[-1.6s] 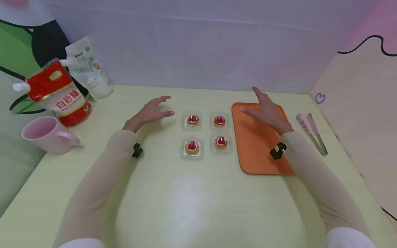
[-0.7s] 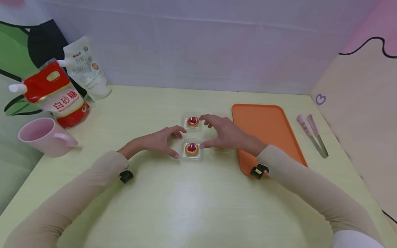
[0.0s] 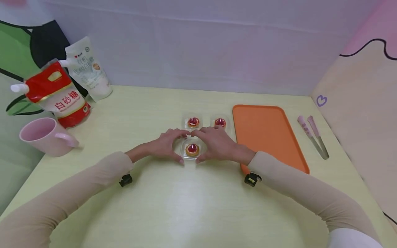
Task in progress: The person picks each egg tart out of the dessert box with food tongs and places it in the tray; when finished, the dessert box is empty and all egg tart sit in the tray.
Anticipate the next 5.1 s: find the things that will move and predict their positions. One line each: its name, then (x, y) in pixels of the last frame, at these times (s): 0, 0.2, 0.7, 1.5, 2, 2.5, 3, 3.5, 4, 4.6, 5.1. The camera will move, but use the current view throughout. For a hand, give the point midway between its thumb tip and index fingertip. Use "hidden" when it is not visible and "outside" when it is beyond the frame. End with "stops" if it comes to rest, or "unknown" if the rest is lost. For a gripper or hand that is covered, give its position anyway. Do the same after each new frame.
clear plastic dessert box lid: (192, 149) (192, 149) (192, 147) (193, 146) (192, 145) (192, 145) (192, 145) (193, 141) (198, 132) (198, 126) (194, 122)
left hand: (182, 147) (183, 148) (184, 147) (186, 146) (185, 146) (185, 145) (186, 145) (186, 145) (186, 145) (186, 145) (177, 125)
right hand: (188, 148) (189, 149) (188, 148) (187, 147) (186, 146) (187, 145) (185, 144) (186, 143) (194, 135) (193, 128) (195, 122)

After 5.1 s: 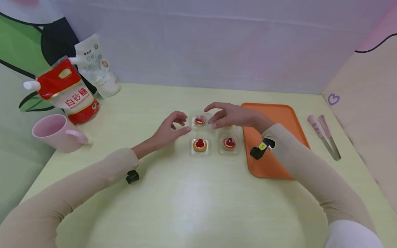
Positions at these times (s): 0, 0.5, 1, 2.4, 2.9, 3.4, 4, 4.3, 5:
clear plastic dessert box lid: (202, 121) (201, 119) (196, 115) (164, 117) (162, 121) (162, 123) (164, 123) (164, 123) hidden
left hand: (184, 123) (190, 112) (184, 106) (153, 113) (152, 120) (152, 121) (151, 117) (150, 114) (187, 118)
right hand: (202, 120) (199, 116) (194, 108) (165, 113) (164, 119) (163, 121) (166, 112) (179, 103) (197, 116)

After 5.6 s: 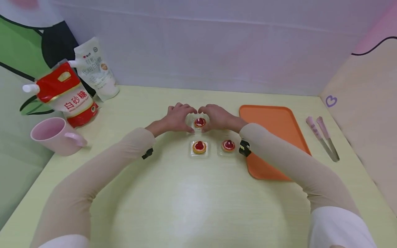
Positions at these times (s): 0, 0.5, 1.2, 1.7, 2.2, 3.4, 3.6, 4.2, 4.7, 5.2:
clear plastic dessert box lid: (199, 122) (199, 123) (199, 121) (199, 121) (199, 121) (200, 119) (200, 118) (201, 116) (202, 113) (203, 110)
right hand: (195, 122) (195, 122) (196, 122) (196, 121) (196, 121) (195, 121) (195, 121) (195, 115) (200, 110) (203, 106)

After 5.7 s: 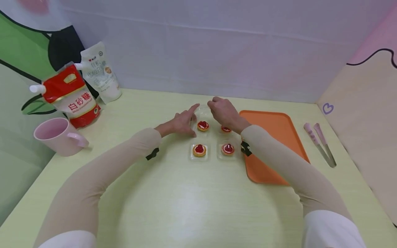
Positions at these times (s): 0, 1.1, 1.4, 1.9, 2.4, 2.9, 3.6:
clear plastic dessert box lid: (205, 112) (213, 107) (216, 105) (211, 104) (207, 103) (205, 101) (193, 97)
left hand: (193, 120) (195, 122) (193, 121) (195, 95) (197, 99) (194, 97) (183, 95)
right hand: (204, 108) (215, 99) (217, 95) (213, 93) (209, 93) (207, 93) (195, 94)

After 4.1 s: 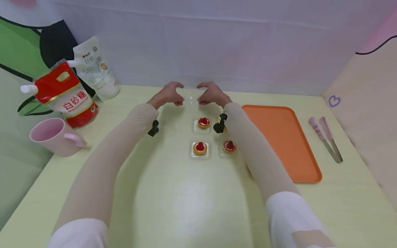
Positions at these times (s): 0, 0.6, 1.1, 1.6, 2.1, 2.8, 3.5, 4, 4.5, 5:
clear plastic dessert box lid: (191, 96) (189, 103) stops
left hand: (179, 94) (178, 101) (176, 97) (181, 91) (208, 109) (221, 124) stops
right hand: (191, 94) (190, 101) (194, 99) (208, 93) (221, 97) (226, 118) (225, 124) stops

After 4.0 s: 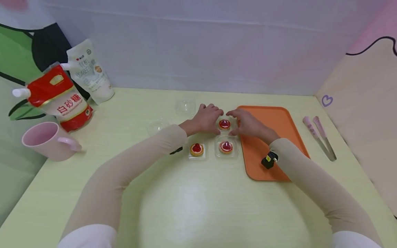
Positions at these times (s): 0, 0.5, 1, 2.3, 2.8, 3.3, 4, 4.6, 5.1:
clear plastic dessert box lid: (225, 124) (224, 123) (224, 123) (224, 122) (224, 120) (226, 119) (238, 115) (235, 110) (227, 105)
left hand: (216, 124) (217, 124) (217, 123) (216, 123) (216, 122) (217, 123) (219, 122) (217, 108) (218, 92)
right hand: (222, 125) (222, 124) (222, 124) (221, 123) (220, 121) (220, 121) (232, 117) (231, 111) (228, 96)

